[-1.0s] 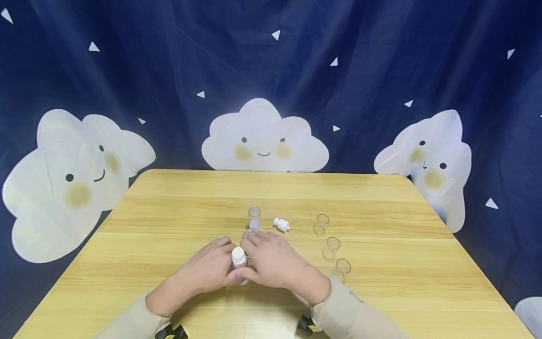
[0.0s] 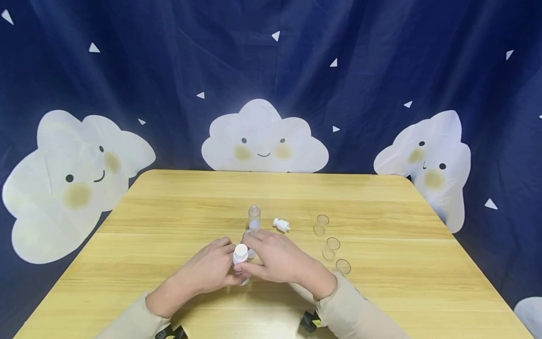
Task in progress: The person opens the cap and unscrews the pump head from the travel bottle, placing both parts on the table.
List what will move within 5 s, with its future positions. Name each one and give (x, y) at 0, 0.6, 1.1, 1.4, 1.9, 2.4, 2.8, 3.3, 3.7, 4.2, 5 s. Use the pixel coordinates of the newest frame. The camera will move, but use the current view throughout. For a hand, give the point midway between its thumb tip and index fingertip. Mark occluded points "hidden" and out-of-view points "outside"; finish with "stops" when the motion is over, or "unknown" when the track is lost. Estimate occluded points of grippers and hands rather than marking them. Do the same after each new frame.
white pump head: (240, 254) (253, 246) (268, 237) (275, 240) (284, 247) (288, 259) (291, 265) (292, 272) stops
right hand: (240, 263) (248, 248) (265, 246) (273, 246) (285, 253) (290, 265) (293, 272) (294, 278) stops

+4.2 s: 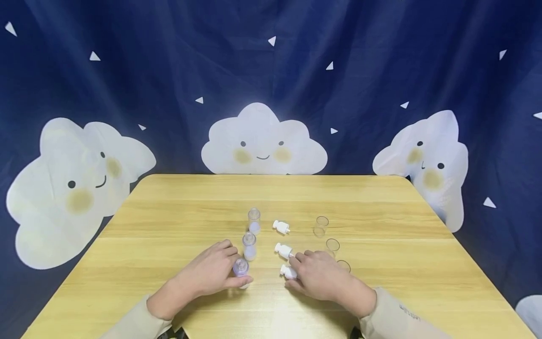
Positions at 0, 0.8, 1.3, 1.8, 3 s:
left hand: (243, 277) (242, 280) (239, 280) (234, 275) (221, 246)
right hand: (291, 279) (291, 282) (292, 283) (292, 285) (320, 245)

